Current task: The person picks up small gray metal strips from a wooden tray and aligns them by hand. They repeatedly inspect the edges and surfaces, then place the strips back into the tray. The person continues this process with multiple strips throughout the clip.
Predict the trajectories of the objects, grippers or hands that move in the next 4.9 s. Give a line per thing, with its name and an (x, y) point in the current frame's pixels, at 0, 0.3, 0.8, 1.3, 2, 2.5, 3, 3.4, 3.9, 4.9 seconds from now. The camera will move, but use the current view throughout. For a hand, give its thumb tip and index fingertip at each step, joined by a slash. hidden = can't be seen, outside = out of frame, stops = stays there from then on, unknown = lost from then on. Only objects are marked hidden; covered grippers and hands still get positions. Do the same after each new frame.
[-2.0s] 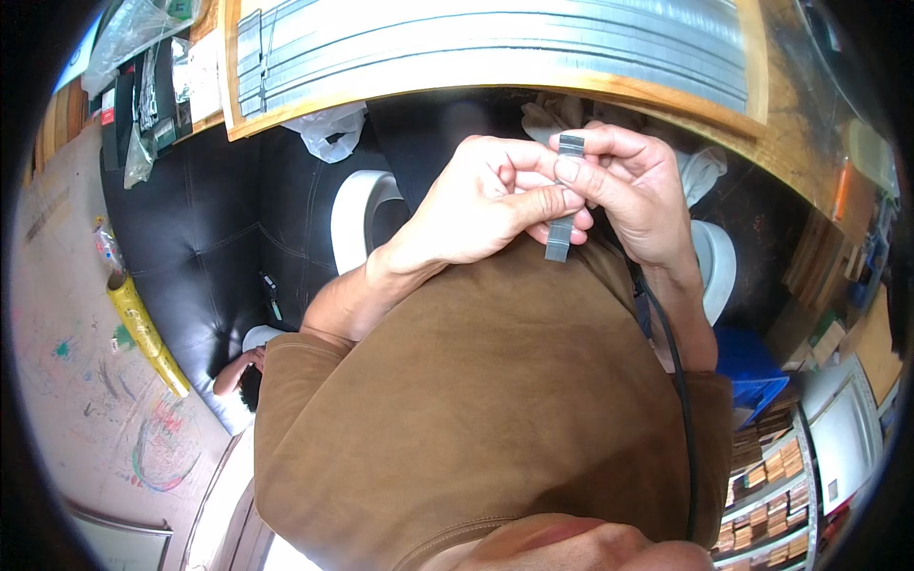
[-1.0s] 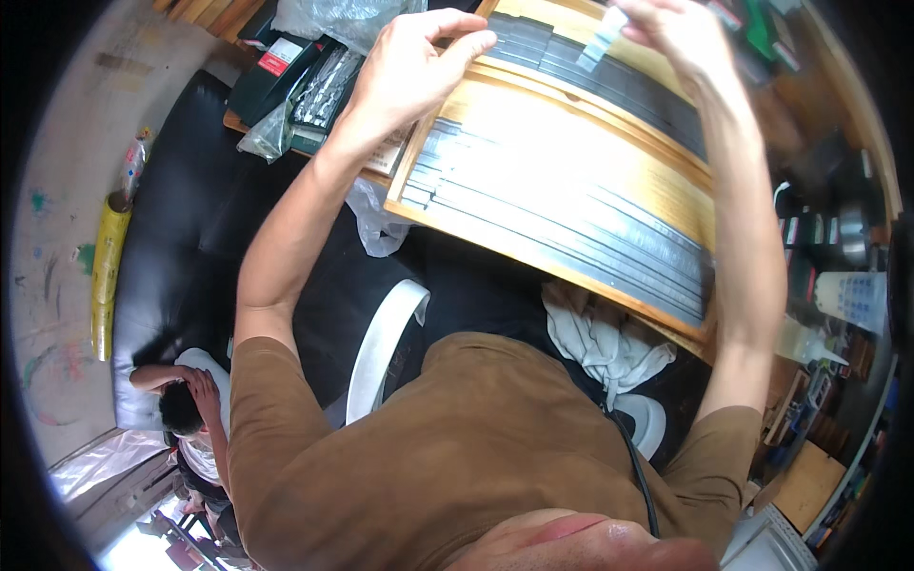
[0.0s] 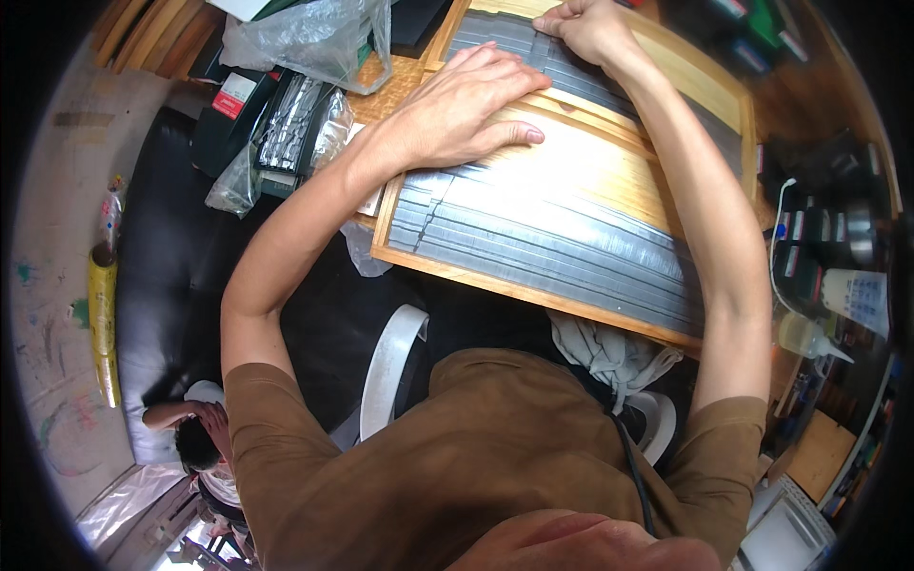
left hand: (542, 141)/(542, 79) (536, 127)/(532, 65) (542, 119)/(534, 65) (512, 70)/(515, 63) (384, 101)/(393, 76) (362, 188)/(368, 158) (450, 215)/(461, 188) (436, 241)/(387, 185) (453, 292)/(426, 236) (409, 199)/(413, 166)
right hand: (554, 17)/(560, 22) (555, 54)/(554, 60) (545, 55)/(547, 65) (578, 36)/(569, 47) (469, 168)/(467, 162) (467, 162)/(446, 155) (493, 172)/(473, 116) (503, 174)/(497, 167) (474, 160)/(474, 155) (438, 205)/(435, 191)

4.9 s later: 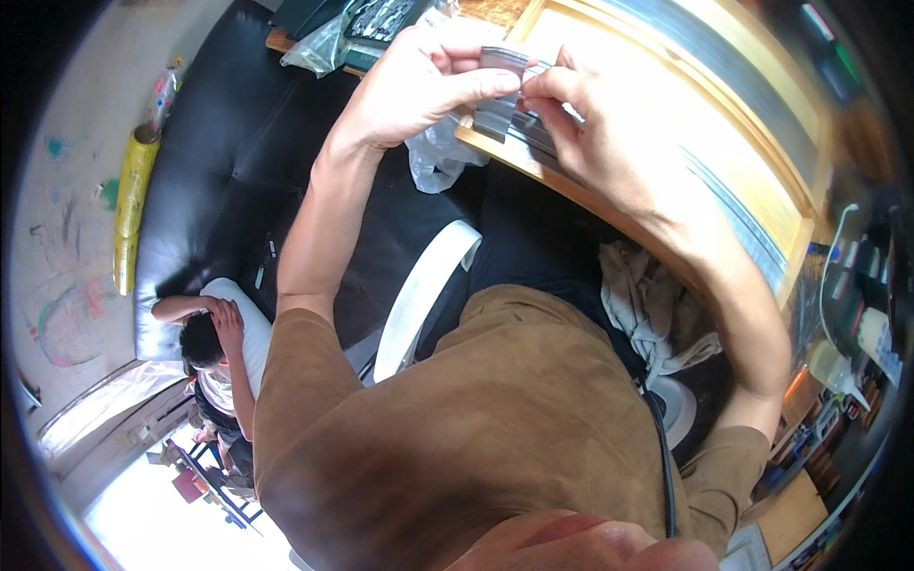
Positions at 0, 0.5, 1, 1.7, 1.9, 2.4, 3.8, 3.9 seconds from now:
wide bunch of gray metal strips: (506, 83) (485, 74) (624, 296) (646, 337) (658, 335) (668, 325) (652, 342) (651, 340)
left hand: (508, 90)/(515, 64) (474, 45)/(488, 31) (623, 280)/(628, 263) (660, 334)/(663, 322) (670, 331)/(672, 322) (675, 326)/(676, 320) (657, 344)/(669, 325) (657, 343)/(669, 324)
right hand: (537, 102)/(537, 88) (633, 135)/(637, 114) (638, 317)/(648, 292) (620, 376)/(627, 367) (612, 376)/(626, 363) (625, 356)/(634, 351) (759, 402)/(745, 369) (759, 402)/(745, 369)

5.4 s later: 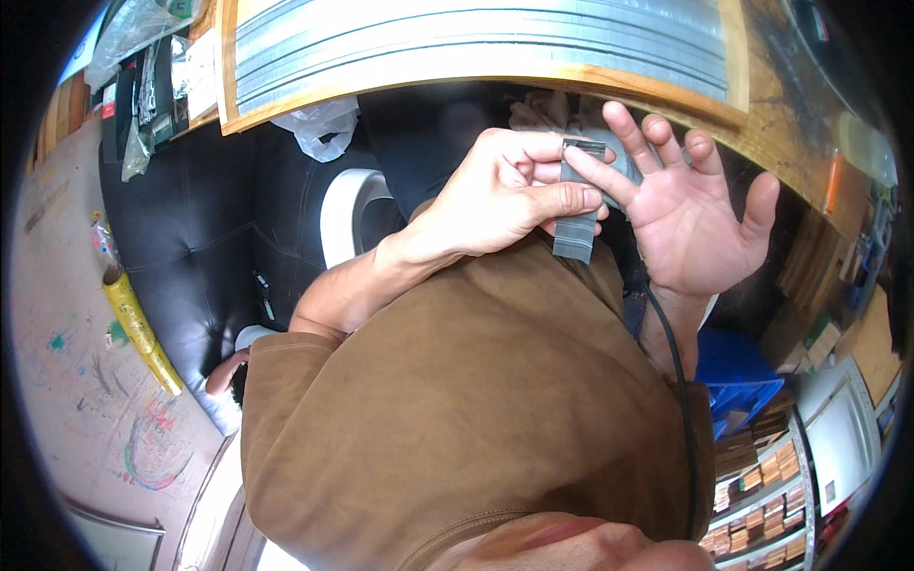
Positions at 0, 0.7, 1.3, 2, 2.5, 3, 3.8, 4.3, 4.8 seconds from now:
wide bunch of gray metal strips: (578, 201) (571, 200) (566, 211) (572, 204) (568, 159) (560, 173) (592, 196) (603, 205) (604, 194)
white cloth rag: (593, 140) (593, 140) (593, 140) (593, 140) (593, 140) (593, 140) (632, 179) (625, 172) (632, 178)
left hand: (595, 194)/(607, 161) (591, 192)/(602, 163) (580, 190)/(599, 182) (584, 208)/(602, 200) (589, 161)/(599, 158) (589, 174)/(599, 174) (616, 181)/(623, 176) (611, 202)/(613, 196) (616, 195)/(617, 192)
right hand: (778, 191)/(710, 153) (772, 191)/(700, 146) (536, 265)/(551, 131) (537, 267)/(574, 129) (578, 123)/(558, 123) (571, 122)/(564, 128) (622, 182)/(629, 152) (635, 172)/(622, 153) (607, 181)/(611, 158)

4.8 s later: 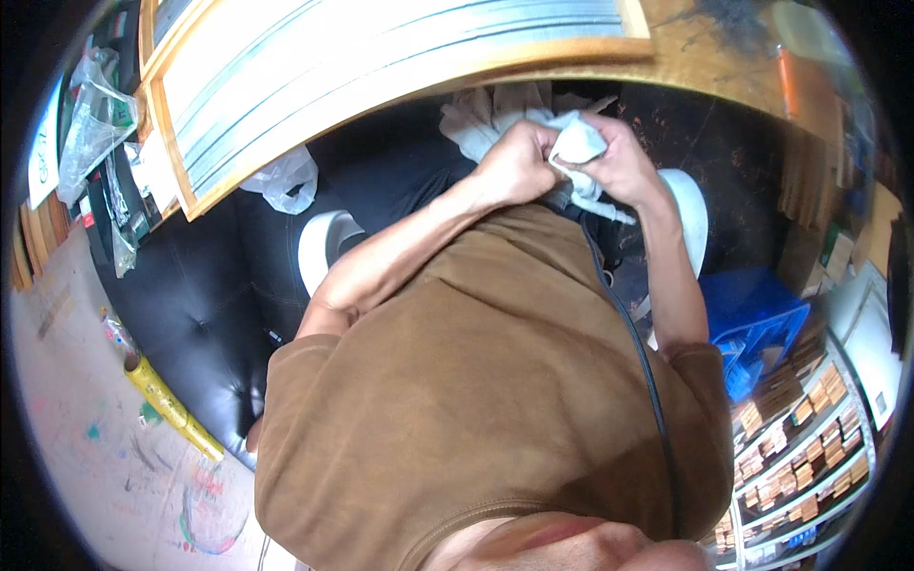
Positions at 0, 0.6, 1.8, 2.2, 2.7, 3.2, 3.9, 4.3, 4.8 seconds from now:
wide bunch of gray metal strips: (558, 172) (552, 158) (518, 145) (491, 156) (509, 158) (502, 149) (502, 145) (491, 157) (518, 167)
white cloth rag: (574, 148) (580, 142) (589, 125) (553, 126) (564, 174) (549, 153) stops
left hand: (570, 170)/(571, 166) (566, 165)/(568, 162) (526, 121)/(533, 119) (493, 139)/(502, 136) (512, 142)/(521, 140) (502, 122)/(512, 121) (481, 104)/(515, 110) (479, 101)/(511, 101) (513, 151)/(527, 139)
right hand: (555, 159)/(554, 135) (563, 146)/(561, 137) (507, 226)/(506, 206) (552, 148)/(589, 97) (588, 228)/(588, 176) (521, 215)/(515, 185) (515, 204)/(511, 195) (509, 219)/(508, 208) (514, 233)/(516, 221)

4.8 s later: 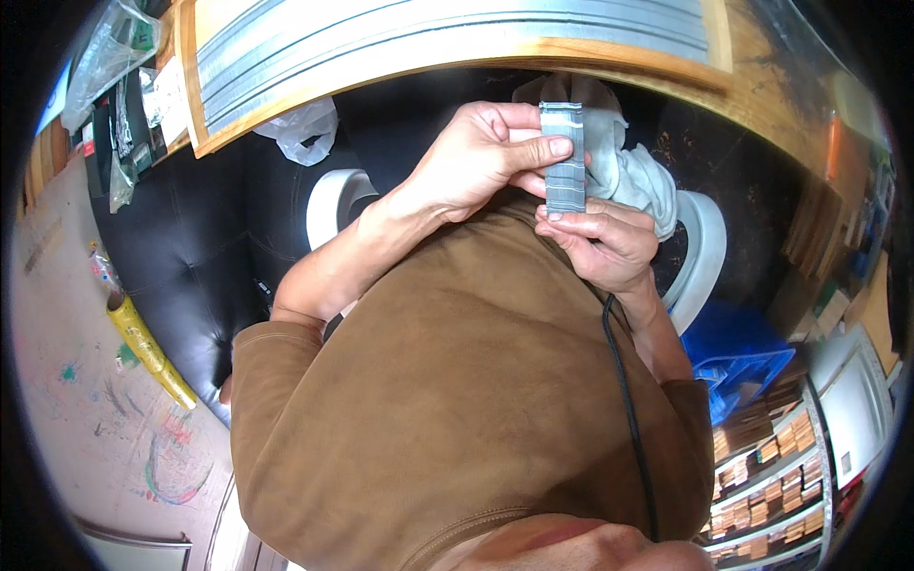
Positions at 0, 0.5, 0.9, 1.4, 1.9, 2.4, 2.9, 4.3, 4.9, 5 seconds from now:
wide bunch of gray metal strips: (564, 160) (565, 132) (566, 136) (556, 139) (544, 164) (545, 164) (555, 174) (563, 181) (554, 137) (551, 138)
left hand: (565, 143)/(579, 134) (579, 129)/(584, 119) (585, 140)/(589, 128) (578, 133)/(583, 114) (565, 158)/(573, 119) (566, 159)/(574, 129) (574, 171)/(583, 146) (572, 179)/(591, 168) (574, 127)/(582, 130) (574, 146)/(581, 144)
right hand: (544, 226)/(550, 214) (538, 206)/(544, 192) (540, 208)/(543, 194) (606, 194)/(614, 185) (785, 181)/(708, 98) (784, 182)/(716, 119) (783, 186)/(714, 125) (539, 269)/(589, 105) (562, 98)/(552, 98) (558, 123)/(552, 121)

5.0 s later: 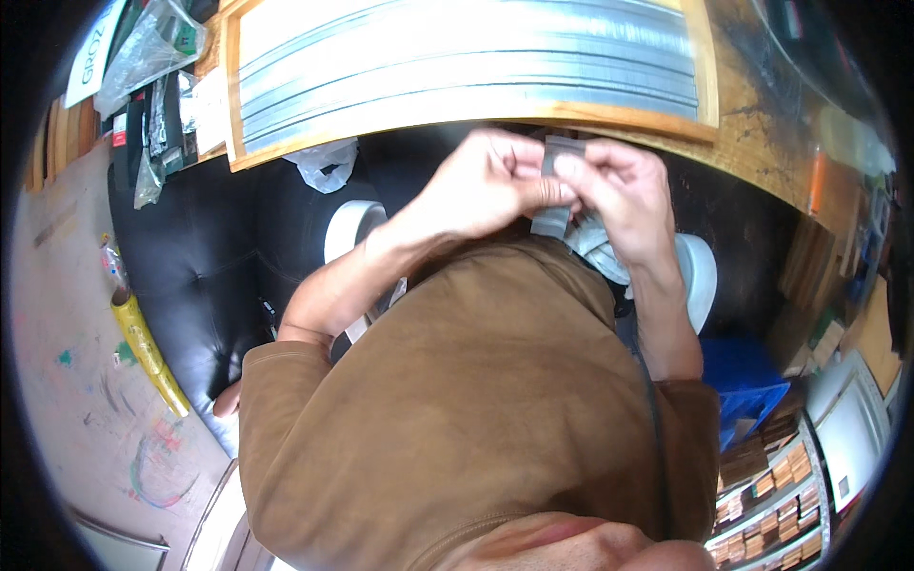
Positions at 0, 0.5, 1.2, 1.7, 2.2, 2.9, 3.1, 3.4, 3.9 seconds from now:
wide bunch of gray metal strips: (557, 186) outside outside outside outside outside stops
left hand: (577, 194)/(584, 192) outside outside outside outside outside outside outside outside
right hand: (564, 172)/(559, 170) outside outside outside outside outside outside stops

